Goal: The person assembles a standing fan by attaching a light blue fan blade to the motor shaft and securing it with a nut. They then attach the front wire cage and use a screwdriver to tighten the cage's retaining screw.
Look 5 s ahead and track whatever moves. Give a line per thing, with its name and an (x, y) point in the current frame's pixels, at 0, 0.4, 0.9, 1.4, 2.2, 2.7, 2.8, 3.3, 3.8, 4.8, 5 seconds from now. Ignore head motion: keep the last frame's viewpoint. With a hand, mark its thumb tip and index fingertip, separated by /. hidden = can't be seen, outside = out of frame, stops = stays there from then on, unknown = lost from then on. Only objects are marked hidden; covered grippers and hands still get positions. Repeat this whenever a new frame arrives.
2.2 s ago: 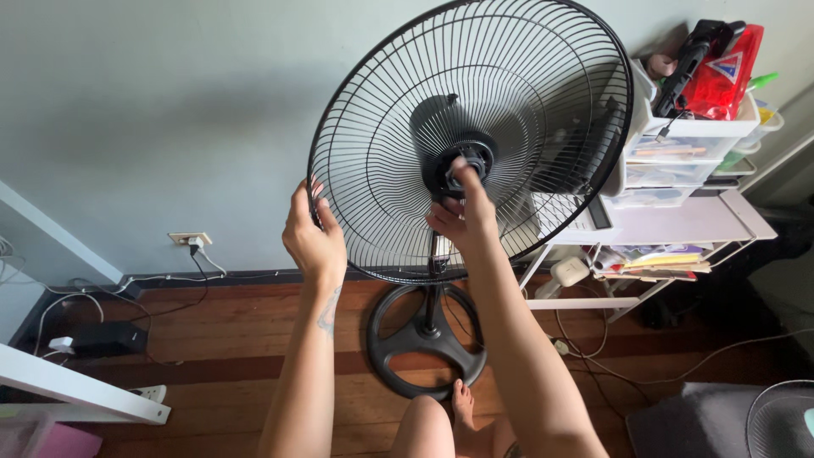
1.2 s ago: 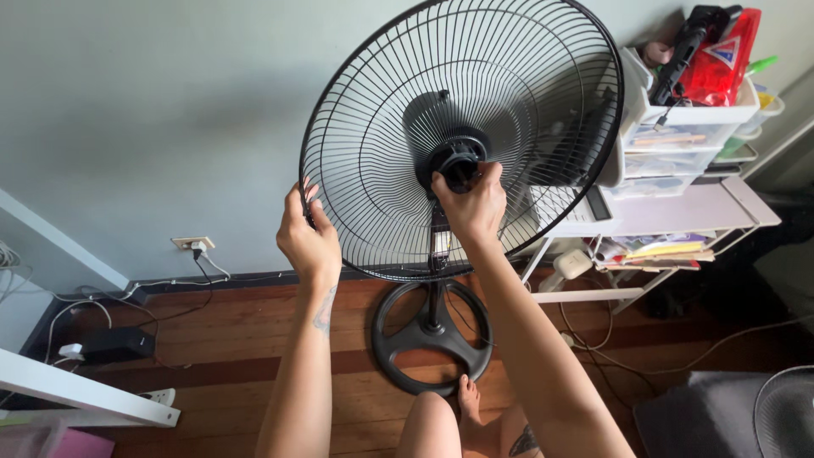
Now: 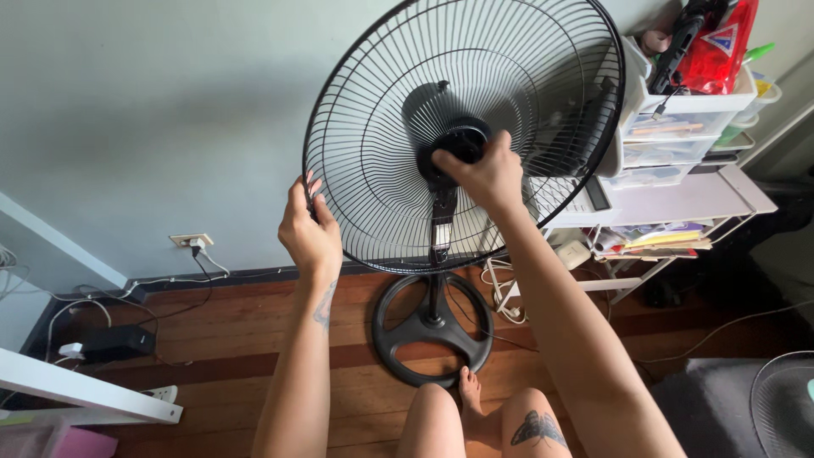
light blue three-wing fan blade: hidden hidden outside outside outside outside outside outside outside (804, 326) (726, 297)
left hand: (316, 196)/(308, 175) (315, 195)/(309, 173) (315, 193)/(308, 170) (322, 192)/(315, 170) (638, 303)/(654, 286) outside outside outside outside (807, 356)/(779, 314) (733, 334)/(723, 309)
right hand: (439, 156)/(488, 148) (438, 167)/(484, 140) (445, 152)/(484, 147) (450, 151)/(488, 150) (674, 299)/(699, 282) outside outside outside outside (739, 410)/(739, 412) (681, 384)/(683, 385)

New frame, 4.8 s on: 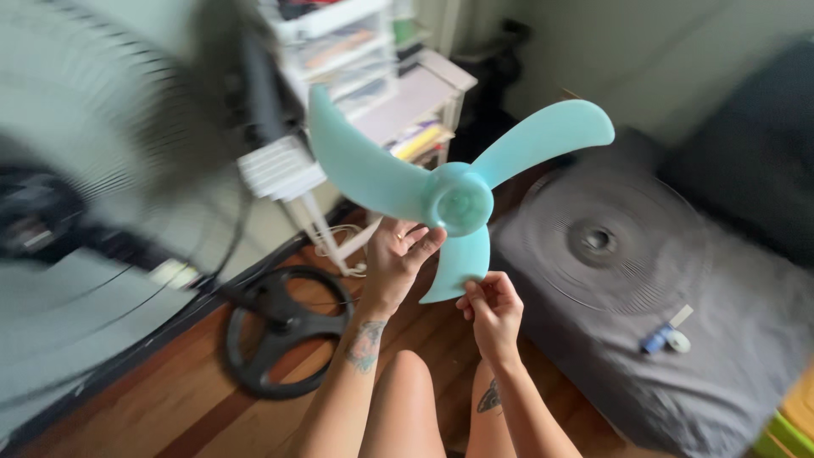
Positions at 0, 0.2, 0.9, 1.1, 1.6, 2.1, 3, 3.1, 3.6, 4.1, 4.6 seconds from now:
light blue three-wing fan blade: (458, 200) (382, 214) (211, 343) (216, 332) (278, 283) (271, 296) (275, 301) (274, 301) (244, 309) (178, 240) (128, 226)
left hand: (440, 233)/(429, 203) (363, 255)/(362, 233) (234, 371)/(204, 351) (228, 365)/(191, 343) (118, 269)/(146, 269) (114, 218)/(142, 215) (140, 260)/(165, 256) (173, 291)/(186, 282) (202, 323)/(215, 303) (124, 257)/(138, 255) outside
right hand: (471, 283)/(471, 284) (412, 294)/(413, 294) (214, 397)/(233, 305) (216, 384)/(240, 289) (273, 311)/(298, 263) (268, 328)/(294, 275) (303, 325)/(272, 276) (303, 327)/(272, 279) (240, 354)/(255, 270) (140, 289)/(143, 232) (116, 269)/(120, 205)

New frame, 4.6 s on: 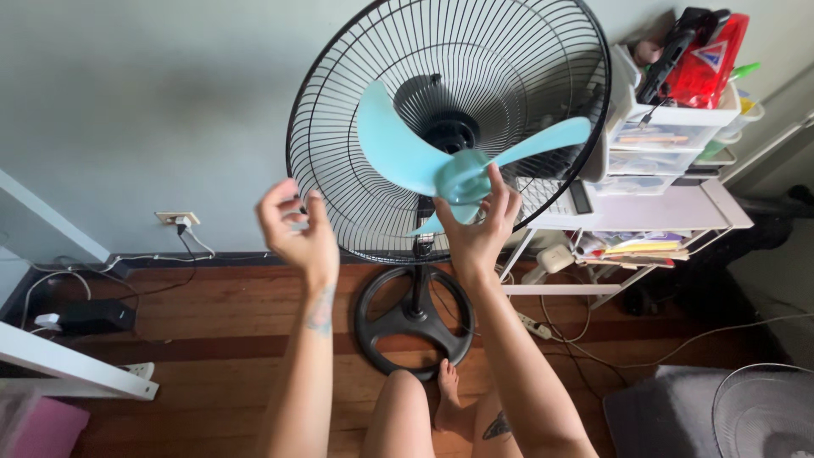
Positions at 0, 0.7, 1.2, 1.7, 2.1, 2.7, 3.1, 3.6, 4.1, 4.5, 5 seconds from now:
black standing fan with rear wire grille: (448, 131) (448, 132) (448, 128) (451, 132) (451, 130) (450, 131) (450, 130) (447, 129) (445, 125) (445, 129) (433, 115)
left hand: (316, 192)/(292, 182) (341, 231)/(336, 188) (339, 227)/(336, 185) (341, 229)/(341, 186) (342, 228)/(341, 185) (342, 228)/(341, 185) (342, 229)/(342, 187) (340, 232)/(341, 187) (343, 229)/(337, 181) (330, 207)/(321, 158) (324, 198)/(315, 157)
right hand: (441, 203)/(494, 165) (434, 192)/(487, 147) (432, 188)/(489, 147) (443, 212)/(502, 173) (441, 213)/(500, 172) (439, 215)/(497, 173) (436, 211)/(491, 165) (434, 197)/(484, 152) (435, 195)/(485, 147) (435, 202)/(484, 154) (429, 192)/(479, 149)

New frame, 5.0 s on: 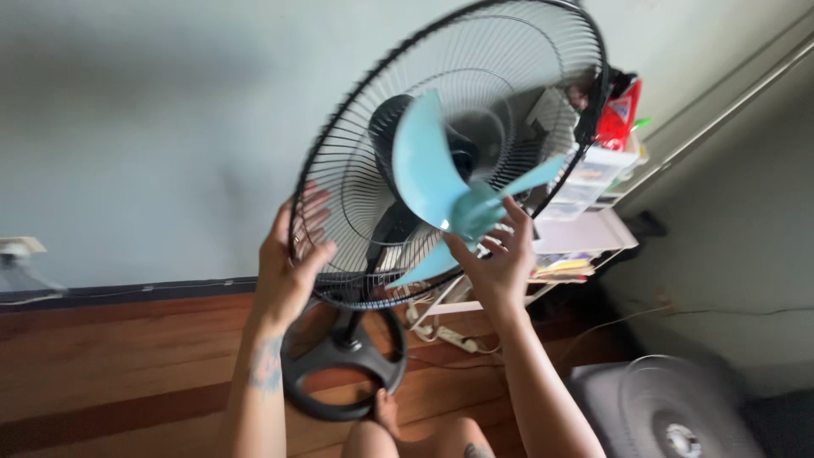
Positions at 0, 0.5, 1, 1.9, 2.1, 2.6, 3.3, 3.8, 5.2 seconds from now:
light blue three-wing fan blade: (474, 211) (494, 191) (537, 211) (507, 188) (494, 182) (485, 175) (464, 193) (466, 193) (453, 202)
black standing fan with rear wire grille: (448, 153) (453, 148) (450, 174) (435, 163) (441, 160) (440, 159) (435, 149) (435, 149) (447, 143)
left hand: (330, 243)/(315, 188) (317, 262)/(301, 187) (319, 257)/(297, 189) (294, 269)/(305, 172) (299, 269)/(313, 172) (310, 266)/(318, 169) (313, 254)/(262, 196) (452, 183)/(454, 171) (447, 164)/(428, 165)
right hand: (449, 238)/(505, 196) (473, 219)/(520, 193) (527, 240)/(557, 220) (481, 224)/(511, 216) (469, 218)/(495, 205) (466, 213)/(504, 181) (456, 219)/(472, 180) (450, 218)/(474, 178) (425, 216)/(473, 184)

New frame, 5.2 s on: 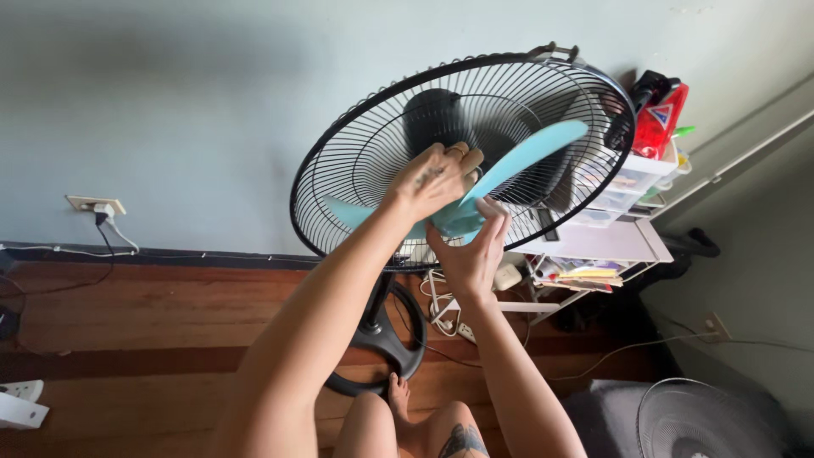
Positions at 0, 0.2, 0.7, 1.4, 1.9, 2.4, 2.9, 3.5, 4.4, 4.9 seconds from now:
light blue three-wing fan blade: (458, 216) (459, 216) (460, 219) (492, 284) (542, 286) (539, 301) (528, 288) (532, 276) (494, 221) (487, 218)
black standing fan with rear wire grille: (458, 155) (458, 156) (460, 157) (439, 146) (440, 160) stops
left hand: (459, 176)/(439, 176) (448, 178)/(435, 178) (443, 182)/(436, 181) (448, 156)/(437, 159) (430, 194)/(436, 162) (452, 188)/(460, 191) (452, 191)/(455, 193) (456, 192)/(459, 192) (470, 195)/(478, 200) (469, 193)/(476, 192)
right hand: (430, 228)/(478, 200) (432, 230)/(481, 207) (437, 231)/(484, 209) (466, 299)/(521, 276) (579, 293)/(542, 261) (585, 316)/(551, 277) (571, 300)/(543, 266) (573, 290)/(548, 255) (508, 227)/(508, 207) (503, 219)/(506, 206)

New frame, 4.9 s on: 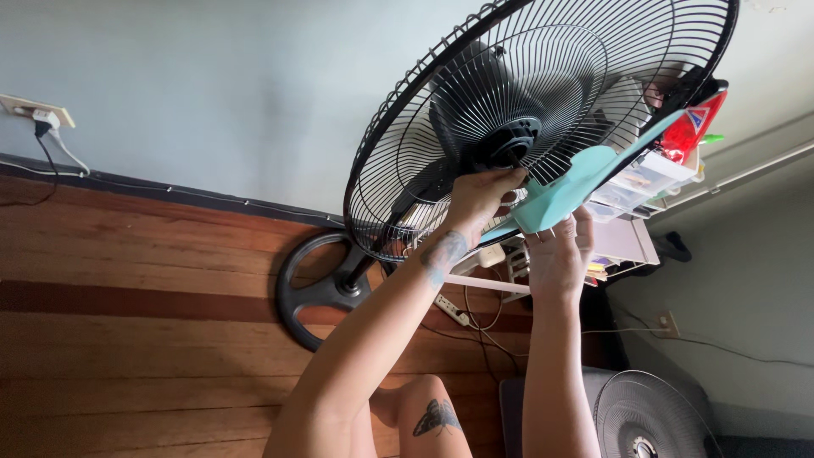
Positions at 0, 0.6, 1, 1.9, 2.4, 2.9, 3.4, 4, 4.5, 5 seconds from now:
light blue three-wing fan blade: (543, 206) (547, 202) (546, 198) (553, 193) (555, 192) (564, 187) (546, 182) (541, 172) (541, 172) (548, 170)
black standing fan with rear wire grille: (506, 135) (506, 135) (506, 135) (461, 135) (473, 134) (462, 133) (458, 147) (457, 138) stops
left hand: (521, 175)/(524, 175) (526, 173)/(528, 175) (499, 177)/(501, 175) (376, 229)/(367, 160) (384, 234)/(389, 166) (384, 234)/(387, 147) (391, 246)/(381, 165) (394, 252)/(389, 163) (393, 255)/(383, 166) (394, 255)/(393, 173)
right hand: (565, 212)/(563, 197) (566, 201)/(567, 196) (551, 198)/(568, 192) (566, 192)/(572, 185) (575, 187)/(564, 186) (578, 188)/(570, 184) (553, 174)/(559, 169) (566, 164)/(545, 166) (569, 164)/(546, 163) (563, 154)/(551, 146)

